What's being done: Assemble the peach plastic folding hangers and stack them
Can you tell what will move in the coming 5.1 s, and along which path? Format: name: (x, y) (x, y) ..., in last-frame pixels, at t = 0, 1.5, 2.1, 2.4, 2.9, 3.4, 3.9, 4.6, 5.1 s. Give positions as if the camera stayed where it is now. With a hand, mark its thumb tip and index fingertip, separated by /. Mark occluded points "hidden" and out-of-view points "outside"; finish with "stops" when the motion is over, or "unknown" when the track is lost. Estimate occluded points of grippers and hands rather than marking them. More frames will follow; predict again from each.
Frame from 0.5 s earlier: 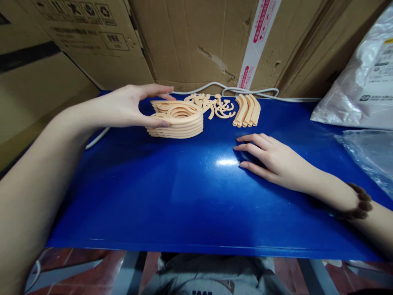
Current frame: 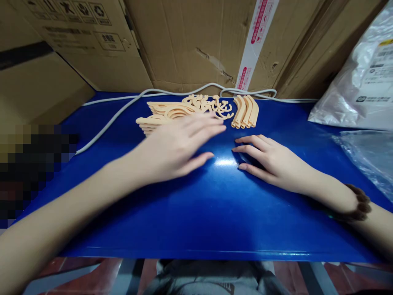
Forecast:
peach plastic hanger hook: hidden (222, 105) (230, 111) (224, 152) (221, 160) (236, 185) (243, 151) (275, 92) (249, 123)
curved peach hanger arm: (249, 110) (249, 110) (249, 110) (249, 110) (249, 110) (249, 110) (249, 110) (255, 114) (251, 126)
curved peach hanger arm: hidden hidden hidden hidden hidden hidden hidden (254, 118) (250, 130)
left hand: (210, 152)/(221, 126) (217, 161)/(224, 145) (216, 161)/(225, 135) (219, 167)/(231, 139) (224, 176)/(219, 166) (231, 195)/(223, 184) (230, 188)/(227, 175) (229, 186)/(232, 172) (228, 184)/(233, 171)
right hand: (241, 168)/(233, 153) (220, 108)/(227, 109) (232, 117)/(232, 118) (233, 161)/(234, 163) (231, 173)/(230, 172) (234, 167)/(229, 157) (245, 148)/(250, 149) (267, 117)/(254, 127) (250, 140)/(244, 141)

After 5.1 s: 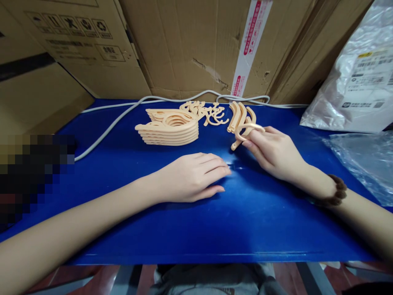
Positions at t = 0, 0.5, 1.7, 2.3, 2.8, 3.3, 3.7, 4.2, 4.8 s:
peach plastic hanger hook: (243, 128) (253, 116) (241, 142) (233, 135) (245, 137) (244, 136) (245, 136) (244, 137) (274, 113)
curved peach hanger arm: (245, 131) (234, 151) (209, 167) (205, 161) (203, 166) (203, 165) (204, 163) (205, 163) (201, 160)
curved peach hanger arm: (243, 135) (235, 154) (208, 180) (210, 201) stops
left hand: (224, 187)/(229, 174) (220, 178)/(223, 171) (221, 172)/(214, 170) (214, 163)/(198, 172) (214, 167)/(209, 168) (217, 166)/(212, 168) (219, 165)/(219, 161) (221, 168)/(221, 161) (218, 164)/(220, 156)
right hand: (244, 144)/(239, 145) (247, 144)/(243, 151) (240, 140)/(233, 152) (234, 145)/(235, 149) (235, 150)/(239, 143) (236, 146)/(236, 131) (237, 147)/(237, 133) (237, 151)/(236, 133) (256, 128)/(263, 122)

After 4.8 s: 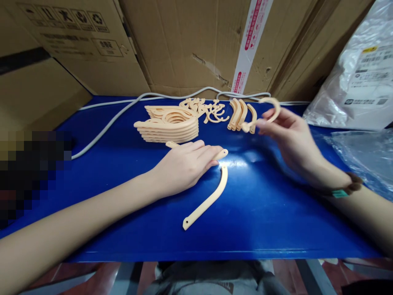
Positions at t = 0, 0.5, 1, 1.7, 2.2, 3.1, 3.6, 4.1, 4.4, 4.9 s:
peach plastic hanger hook: (275, 110) (274, 101) (245, 134) (243, 137) (242, 136) (243, 136) (244, 134) (243, 135) (246, 136) (243, 137)
left hand: (219, 162)/(221, 153) (219, 163)/(221, 155) (213, 163)/(205, 167) (210, 166)/(203, 170) (210, 165)/(204, 168) (217, 165)/(220, 161) (218, 164)/(219, 157) (214, 163)/(221, 153) (215, 163)/(219, 153) (218, 167)/(221, 158)
right hand: (257, 125)/(264, 119) (259, 112)/(266, 109) (237, 146)/(237, 130) (236, 150)/(234, 132) (236, 147)/(232, 134) (237, 146)/(236, 135) (239, 145)/(239, 134) (237, 149)/(239, 137) (239, 148)/(233, 132) (238, 150)/(227, 128)

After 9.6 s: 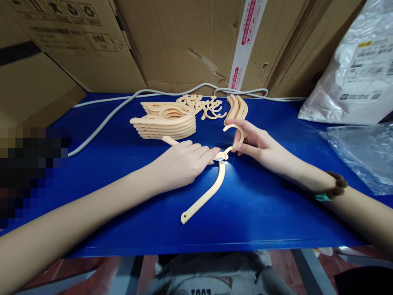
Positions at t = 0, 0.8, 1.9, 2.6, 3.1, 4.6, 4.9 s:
peach plastic hanger hook: (240, 134) (218, 120) (217, 123) (220, 125) (223, 128) (222, 133) (225, 134)
curved peach hanger arm: (196, 152) (199, 158) (193, 166) (194, 168) (198, 168) (191, 173) (193, 175)
curved peach hanger arm: (209, 193) (212, 203) (231, 167) (233, 166) (240, 157) stops
left hand: (209, 159)/(216, 151) (219, 151)/(215, 151) (217, 148)/(223, 147) (217, 149)/(226, 149) (223, 145)/(232, 150) (220, 152)/(229, 149) (220, 156)/(230, 152)
right hand: (234, 144)/(223, 124) (217, 186)/(221, 185) (225, 161)/(221, 153) (226, 168)/(231, 169) (231, 159)/(236, 156) (225, 164)/(232, 160) (225, 164)/(233, 160)

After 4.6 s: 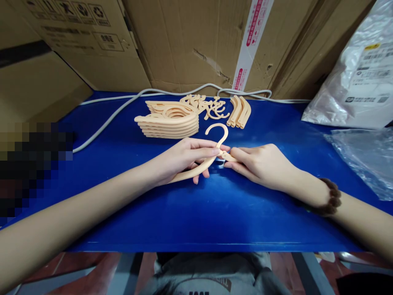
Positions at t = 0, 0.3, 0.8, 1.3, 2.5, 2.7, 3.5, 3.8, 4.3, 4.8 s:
left hand: (222, 152)/(231, 149) (223, 156)/(233, 152) (223, 159)/(231, 152) (223, 158)/(232, 152) (222, 160)/(233, 154) (220, 160)/(231, 156) (224, 161)/(231, 152) stops
right hand: (227, 164)/(234, 161) (228, 164)/(235, 161) (227, 168)/(237, 165) (226, 167)/(236, 164) (231, 171)/(240, 165) (232, 172)/(240, 166) (231, 167)/(240, 161) (231, 168)/(239, 162) (229, 171)/(231, 165) (228, 170)/(232, 167)

